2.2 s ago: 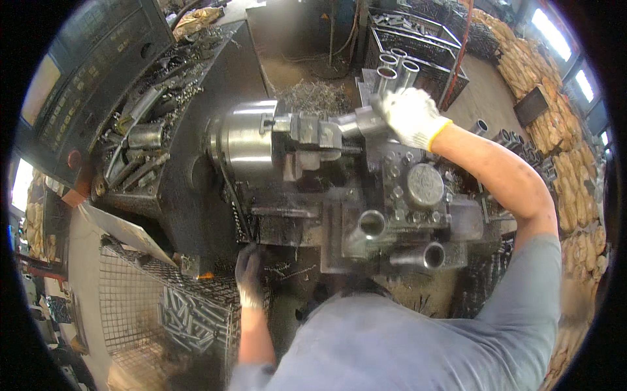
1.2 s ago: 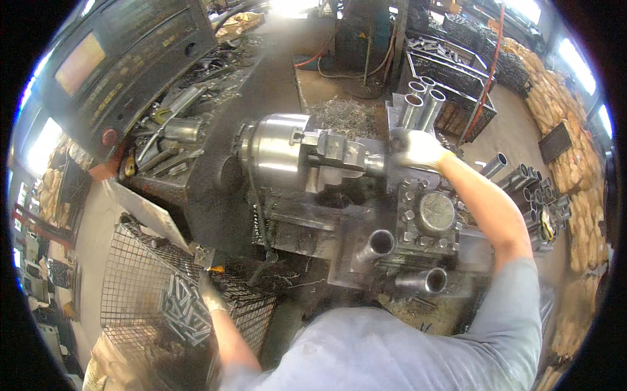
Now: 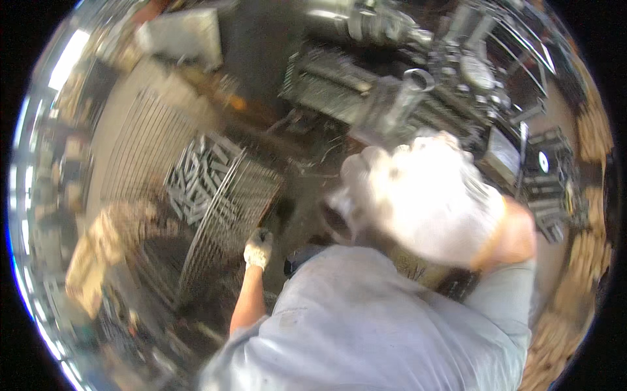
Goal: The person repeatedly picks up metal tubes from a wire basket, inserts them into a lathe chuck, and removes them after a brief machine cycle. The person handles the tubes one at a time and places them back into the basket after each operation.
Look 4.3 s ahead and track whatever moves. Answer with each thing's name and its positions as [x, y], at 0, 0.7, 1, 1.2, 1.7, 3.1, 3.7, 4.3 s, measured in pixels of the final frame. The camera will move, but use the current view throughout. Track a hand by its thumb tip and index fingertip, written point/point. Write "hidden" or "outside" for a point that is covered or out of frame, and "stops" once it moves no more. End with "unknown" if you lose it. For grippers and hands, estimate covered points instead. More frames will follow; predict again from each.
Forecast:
steel tube: [345, 210] [155, 387] [172, 386] stops
steel tube: hidden hidden outside outside outside outside outside [148, 314]
left hand: [270, 233]/[267, 232] [269, 352]/[274, 350] [320, 373]/[323, 367] outside outside outside [211, 384]/[211, 379] [222, 388]/[218, 381]
right hand: [384, 209]/[368, 176] outside [184, 378]/[175, 376] [186, 373]/[176, 370] outside [178, 390]/[176, 389] [214, 377]/[207, 372] [154, 302]/[143, 291]

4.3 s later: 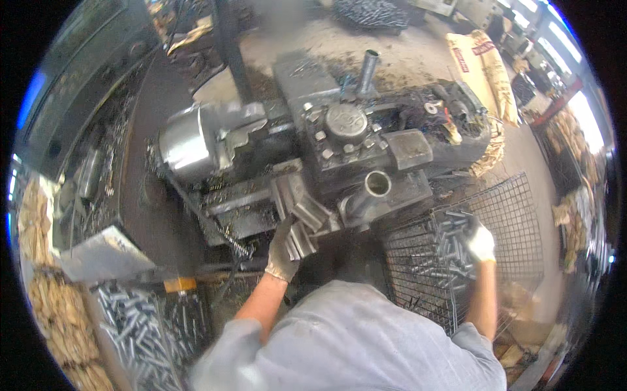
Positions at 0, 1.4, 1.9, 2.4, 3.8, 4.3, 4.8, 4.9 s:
steel tube: [367, 195] [288, 101] [281, 117] [263, 117] hidden hidden hidden hidden
split metal sleeve half: [300, 241] [294, 105] hidden hidden hidden hidden hidden hidden
split metal sleeve half: [310, 212] [289, 99] hidden hidden hidden hidden hidden hidden
left hand: [286, 220]/[299, 217] [255, 220]/[251, 212] [182, 304]/[191, 302] [173, 295]/[164, 298] outside outside outside outside
right hand: [453, 241]/[464, 223] [311, 101]/[297, 90] [306, 127]/[307, 117] [333, 118]/[323, 100] [289, 366]/[285, 363] outside outside outside

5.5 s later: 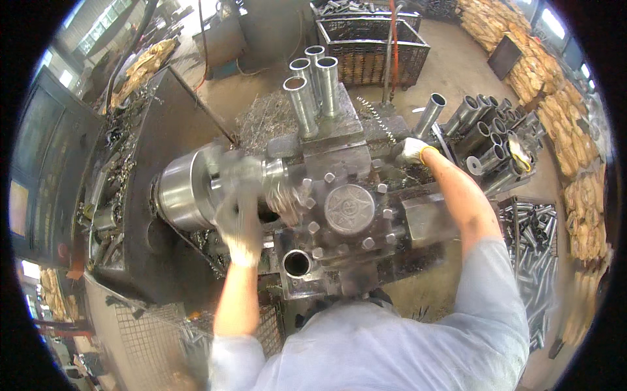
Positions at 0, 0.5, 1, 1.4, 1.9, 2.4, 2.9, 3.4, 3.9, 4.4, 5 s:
steel tube: [273, 170] [273, 170] [273, 170] [273, 170] [273, 170] [269, 171] [286, 165] [265, 309] [300, 299] [367, 282] [361, 286]
steel tube: [298, 261] [298, 261] [298, 261] [298, 261] [298, 261] [298, 261] [298, 261] [298, 261] [298, 261] [305, 258] [248, 298]
split metal sleeve half: hidden hidden hidden hidden hidden hidden hidden [276, 295] [289, 298] [293, 262] [246, 298]
split metal sleeve half: hidden hidden hidden hidden hidden hidden hidden [294, 290] hidden hidden [297, 269]
tangle of metal shavings: [400, 176] [400, 176] [404, 177] [414, 138] hidden hidden hidden hidden hidden hidden hidden
left hand: [248, 185]/[256, 194] [211, 93]/[205, 88] [213, 236]/[213, 218] [209, 263]/[209, 249] [217, 270]/[215, 257] [210, 204]/[182, 183] [210, 183]/[188, 166] [274, 292]/[273, 261] [270, 280]/[287, 273] [327, 264]/[297, 235] [222, 274]/[252, 267]
right hand: [397, 161]/[393, 156] [366, 67]/[365, 58] [416, 186]/[413, 179] [421, 125]/[424, 114] outside [286, 162]/[292, 145] [317, 169]/[320, 150] [288, 318]/[291, 294] [317, 320]/[314, 301] [363, 279]/[373, 266] [300, 280]/[304, 266]

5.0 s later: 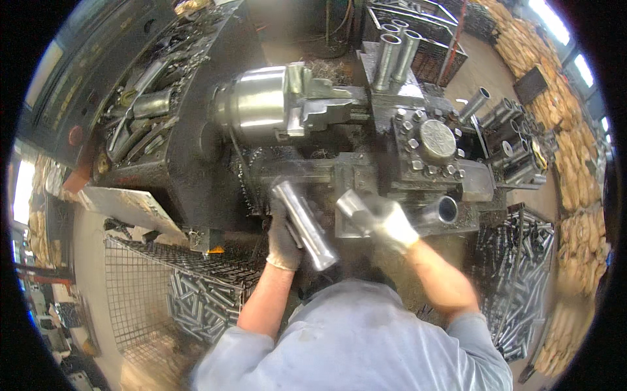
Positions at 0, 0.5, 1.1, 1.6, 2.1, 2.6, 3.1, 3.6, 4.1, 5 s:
steel tube: [434, 212] [434, 212] [434, 212] [434, 212] [434, 212] [434, 212] [429, 220] outside outside outside
steel tube: [305, 225] [395, 188] [364, 106] [354, 106] [357, 106] [357, 106] [357, 106] hidden hidden hidden
split metal sleeve half: [293, 231] [396, 222] hidden hidden hidden hidden hidden hidden hidden hidden
split metal sleeve half: [353, 206] [418, 201] hidden hidden hidden hidden hidden hidden hidden hidden
left hand: [272, 199]/[305, 197] [293, 156]/[283, 146] [293, 219]/[285, 207] [196, 266]/[209, 267] [190, 260]/[180, 256] [118, 104]/[95, 95] [317, 307]/[310, 306] [351, 379]/[351, 377] outside outside
right hand: [358, 216]/[357, 206] [399, 258]/[383, 186] [375, 126]/[364, 109] [362, 118]/[355, 106] [465, 112]/[463, 95] [492, 211]/[493, 194] [428, 227]/[429, 199] [324, 381]/[317, 384] outside outside

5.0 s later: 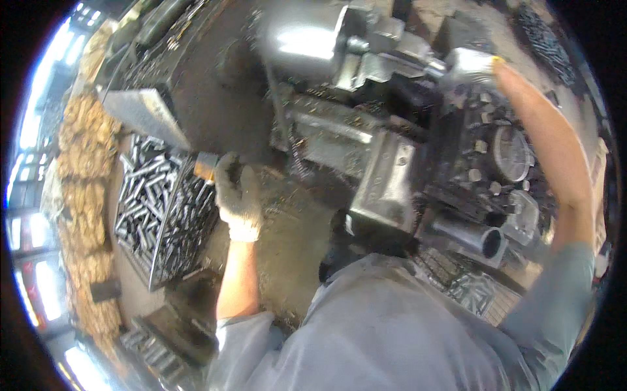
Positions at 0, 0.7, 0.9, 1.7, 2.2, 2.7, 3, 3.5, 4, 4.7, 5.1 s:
steel tube: [466, 233] [466, 233] [466, 233] [466, 233] [466, 233] [425, 235] [329, 178] [392, 146] [444, 65] [423, 50] [428, 55]
steel tube: [433, 67] [433, 71] [432, 67] [381, 193] [468, 309] hidden hidden hidden hidden hidden hidden
split metal sleeve half: hidden hidden hidden [377, 187] [346, 188] [353, 219] [322, 180] [389, 152] [443, 72] hidden hidden
split metal sleeve half: hidden hidden hidden hidden [398, 176] [398, 176] [395, 179] [409, 145] [446, 60] hidden hidden
left hand: [244, 177]/[233, 163] [337, 35]/outside [339, 35]/outside [389, 183]/[391, 172] [344, 152]/[372, 162] [348, 177]/[371, 197] [326, 146]/[344, 160] [365, 112]/[391, 102] [298, 192]/[296, 184] [210, 176]/[220, 175] [200, 147]/[179, 135]
right hand: [447, 84]/[452, 79] [440, 98]/[435, 89] [440, 96]/[441, 83] [376, 229]/[391, 192] [447, 328]/[453, 322] [415, 230]/[435, 202] [392, 187]/[406, 173] [371, 192]/[398, 148] [461, 84]/[456, 61] [425, 69]/[421, 48] [463, 179]/[461, 157]

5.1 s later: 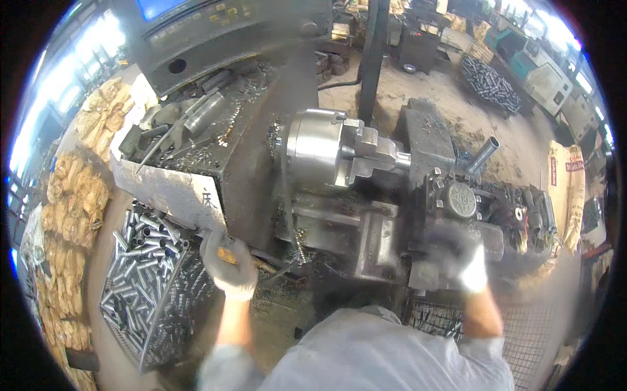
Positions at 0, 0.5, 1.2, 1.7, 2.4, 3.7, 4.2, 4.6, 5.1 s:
left hand: [233, 240]/[218, 227] [290, 67]/[272, 34] outside outside [154, 351]/[151, 351] outside outside outside outside
right hand: [436, 241]/[432, 228] [395, 289]/[394, 277] [266, 356]/[263, 352] [246, 376]/[244, 369] [155, 295]/[159, 296] [161, 380]/[160, 374] unknown

